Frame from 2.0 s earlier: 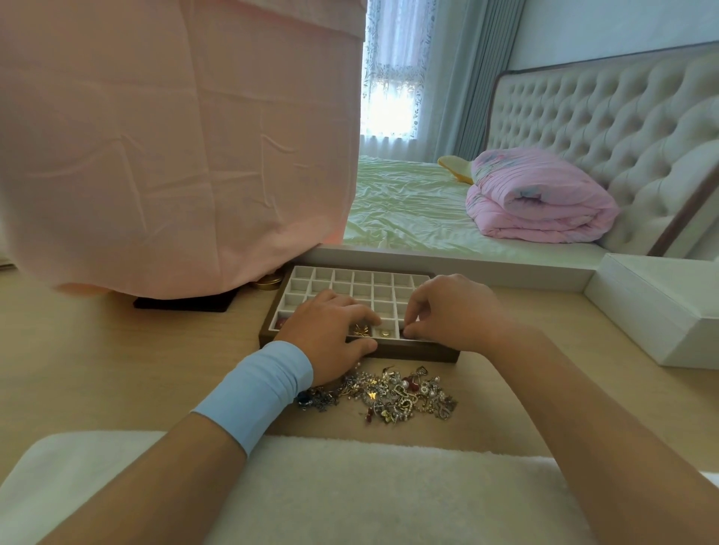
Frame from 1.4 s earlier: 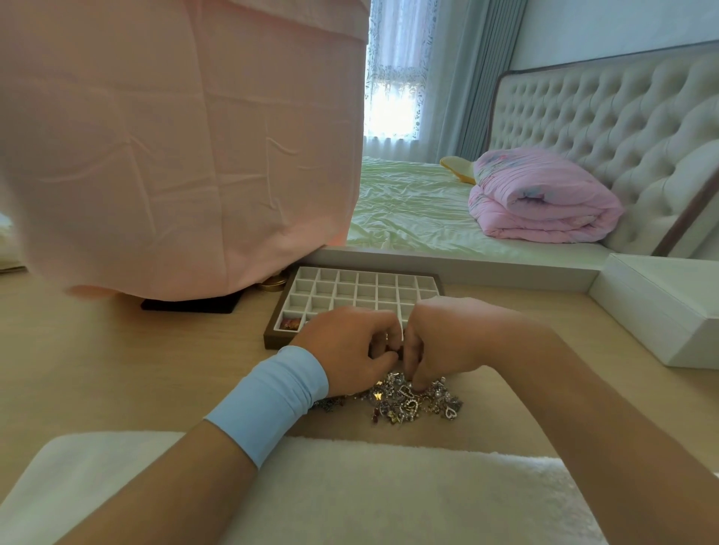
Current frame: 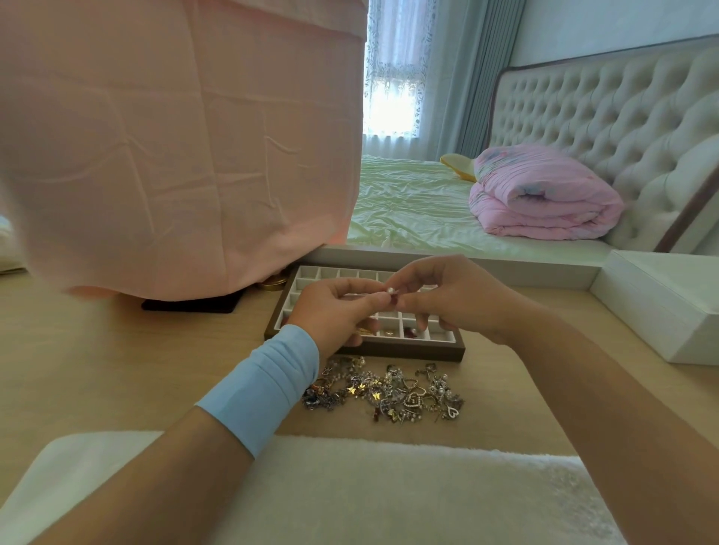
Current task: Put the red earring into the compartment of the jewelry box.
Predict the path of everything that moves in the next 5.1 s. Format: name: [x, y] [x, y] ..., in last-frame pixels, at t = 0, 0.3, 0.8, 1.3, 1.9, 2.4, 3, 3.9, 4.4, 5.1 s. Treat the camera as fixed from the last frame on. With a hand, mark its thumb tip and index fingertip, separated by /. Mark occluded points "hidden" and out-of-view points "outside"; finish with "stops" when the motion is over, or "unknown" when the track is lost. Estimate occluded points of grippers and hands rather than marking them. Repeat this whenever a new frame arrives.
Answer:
red earring with pearl: [392, 296] [386, 299] [400, 308] [414, 332] hidden hidden hidden [416, 333] stops
gold heart earring: [409, 384] [409, 384] [409, 384] [409, 384] [409, 384] [409, 384] [402, 376] [422, 289] [432, 320] [438, 328]
left hand: [388, 295]/[387, 289] [385, 294]/[384, 290] [388, 304]/[389, 288] [390, 334]/[398, 322] [392, 339]/[402, 324] [396, 339]/[401, 333] [396, 368]/[404, 368] [419, 288]/[415, 289] [425, 325]/[410, 324] [418, 314]/[416, 317]
right hand: [394, 302]/[387, 293] [383, 302]/[380, 296] [400, 302]/[404, 306] [413, 324]/[411, 326] [409, 327]/[404, 334] [403, 325]/[403, 324] [403, 377]/[406, 377] [422, 296]/[420, 294] [435, 316]/[433, 321] [436, 321]/[433, 329]

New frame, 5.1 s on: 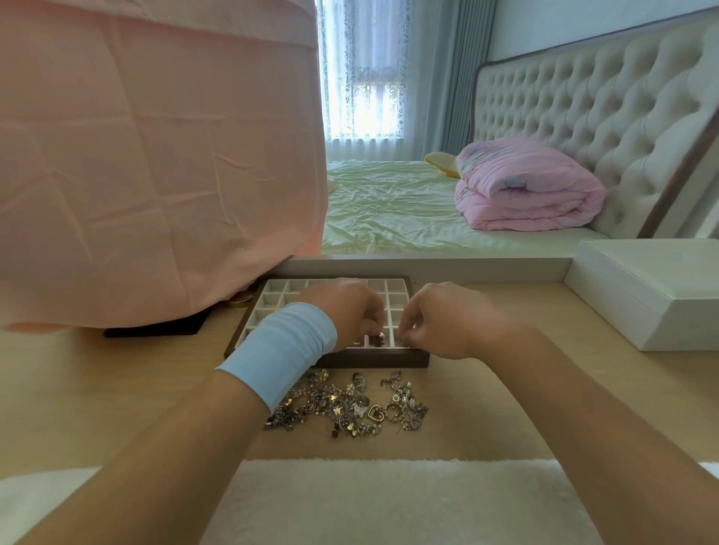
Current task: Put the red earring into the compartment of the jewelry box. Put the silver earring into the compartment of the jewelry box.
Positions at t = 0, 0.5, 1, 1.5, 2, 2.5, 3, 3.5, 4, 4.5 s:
red earring with pearl: [380, 338] [373, 306] [372, 305] [371, 341] [376, 340] [385, 342] stops
gold heart earring: [376, 414] [376, 414] [376, 414] [376, 414] [376, 414] [376, 414] [370, 388] [363, 361] [365, 327] [405, 284]
left hand: [380, 322]/[380, 325] [374, 300]/[372, 303] [370, 304]/[374, 297] [360, 325]/[370, 326] [363, 337]/[374, 325] [373, 351]/[376, 320] [368, 389]/[362, 382] [360, 352]/[365, 351] [355, 329]/[358, 329] [403, 290]/[404, 290]
right hand: [400, 327]/[398, 336] [372, 308]/[368, 300] [375, 296]/[372, 302] [370, 335]/[370, 338] [373, 333]/[371, 334] [390, 359]/[382, 325] [366, 419]/[367, 401] [362, 364]/[368, 365] [367, 320]/[365, 329] [410, 276]/[407, 281]

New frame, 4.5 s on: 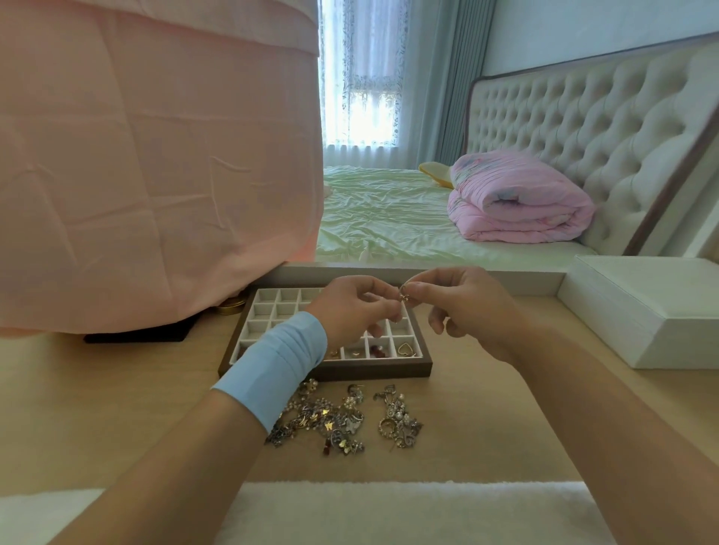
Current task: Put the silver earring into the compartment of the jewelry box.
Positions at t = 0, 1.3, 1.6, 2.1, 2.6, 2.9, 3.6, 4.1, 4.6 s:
gold heart earring: [402, 296] [387, 302] [396, 305] [406, 345] [411, 352] [403, 350] [400, 350] hidden hidden
gold hoop earring: [388, 428] [388, 428] [388, 428] [388, 428] [388, 428] [388, 428] [388, 428] [388, 427] [368, 409]
left hand: [400, 302]/[401, 301] [379, 299]/[383, 305] [391, 302]/[391, 308] [388, 324]/[393, 324] [399, 343]/[409, 343] [395, 339]/[408, 340] [392, 347]/[399, 336] [360, 389]/[358, 389] [364, 401]/[361, 389]
right hand: [408, 287]/[404, 293] [397, 308]/[394, 311] [399, 302]/[394, 306] [404, 334]/[404, 342] [422, 336]/[410, 353] [422, 345]/[404, 361] [419, 339]/[396, 357] [381, 429]/[365, 407] [363, 416]/[367, 405]

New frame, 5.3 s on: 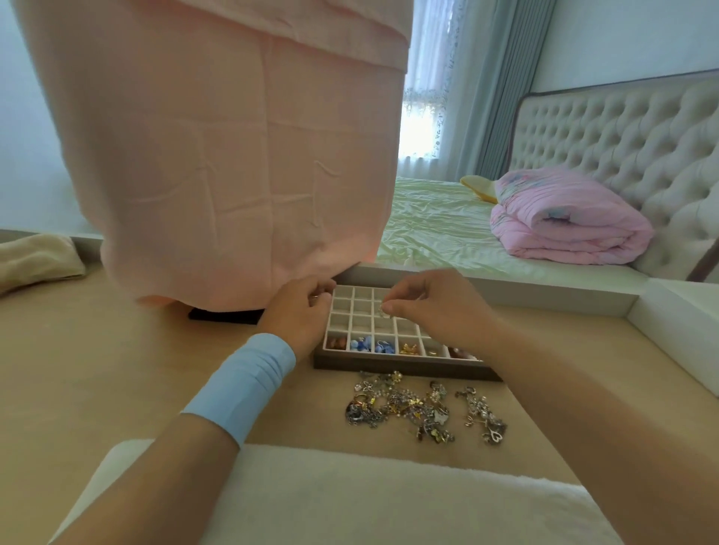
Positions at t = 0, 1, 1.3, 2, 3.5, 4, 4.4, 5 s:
silver earring: [437, 389] [437, 389] [437, 389] [439, 391] [382, 308] [356, 309] [357, 327] [360, 329]
left hand: [327, 292]/[339, 283] [337, 316]/[340, 302] [400, 338]/[407, 333] [430, 382]/[429, 386] [380, 291]/[382, 303] [337, 300]/[342, 303] [341, 317]/[351, 317] [354, 323]/[359, 316]
right hand: [382, 302]/[381, 303] [347, 303]/[343, 306] [417, 356]/[412, 356] [445, 377]/[443, 383] [381, 315]/[382, 302] [355, 304]/[354, 302] [352, 320]/[351, 322] [373, 308]/[358, 317]

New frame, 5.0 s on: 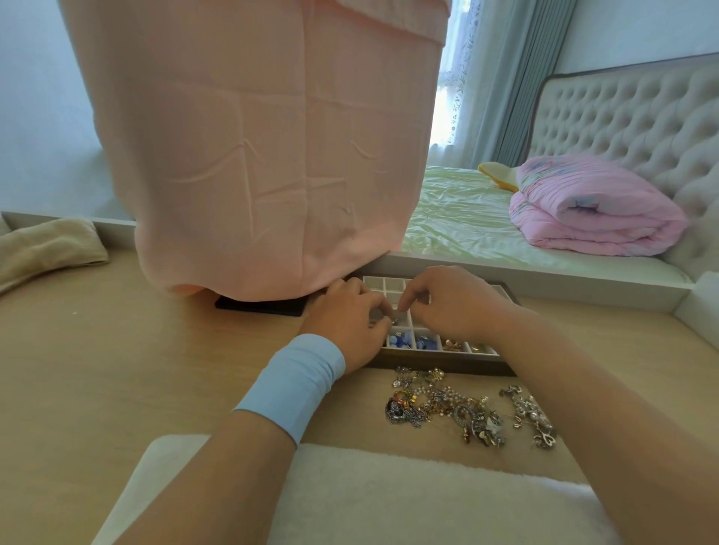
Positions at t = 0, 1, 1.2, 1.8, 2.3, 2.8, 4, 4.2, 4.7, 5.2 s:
silver dangling earring: hidden [499, 379] [505, 365] [495, 353] [480, 340] [445, 302] [418, 323] hidden hidden hidden
left hand: [391, 315]/[395, 308] [492, 376]/[503, 376] [495, 360]/[499, 352] [491, 367]/[488, 352] [466, 340]/[480, 340] [443, 293]/[436, 293] [405, 324]/[408, 321] [423, 354]/[418, 344] [425, 342]/[428, 342] [442, 373]/[432, 346]
right hand: [411, 299]/[394, 309] [499, 376]/[506, 382] [493, 353]/[500, 364] [492, 341]/[497, 355] [487, 340]/[485, 349] [444, 309]/[439, 304] [415, 308]/[420, 310] [431, 343]/[423, 346] [436, 369]/[420, 366] [432, 359]/[429, 361]

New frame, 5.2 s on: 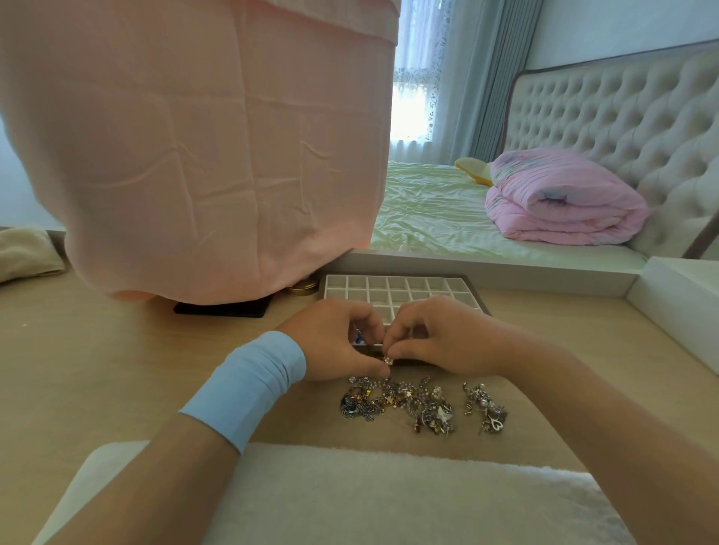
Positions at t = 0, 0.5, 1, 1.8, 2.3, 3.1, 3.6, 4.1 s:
gold flower earring: [389, 360] [386, 296] [380, 282] [394, 306] [401, 319] stops
small gold earring: hidden hidden hidden [426, 383] [426, 383] [434, 391] [415, 331] [410, 307]
left hand: [393, 367]/[384, 340] [383, 295]/[388, 287] [377, 280]/[382, 273] [372, 323]/[372, 302] [390, 322]/[395, 306] [424, 380]/[423, 375] [425, 348]/[423, 318] [415, 314]/[411, 301]
right hand: [386, 353]/[382, 355] [389, 308]/[385, 294] [377, 281]/[379, 281] [397, 307]/[394, 309] [408, 306]/[405, 305] [435, 398]/[423, 389] [416, 335]/[416, 336] [414, 316]/[408, 313]

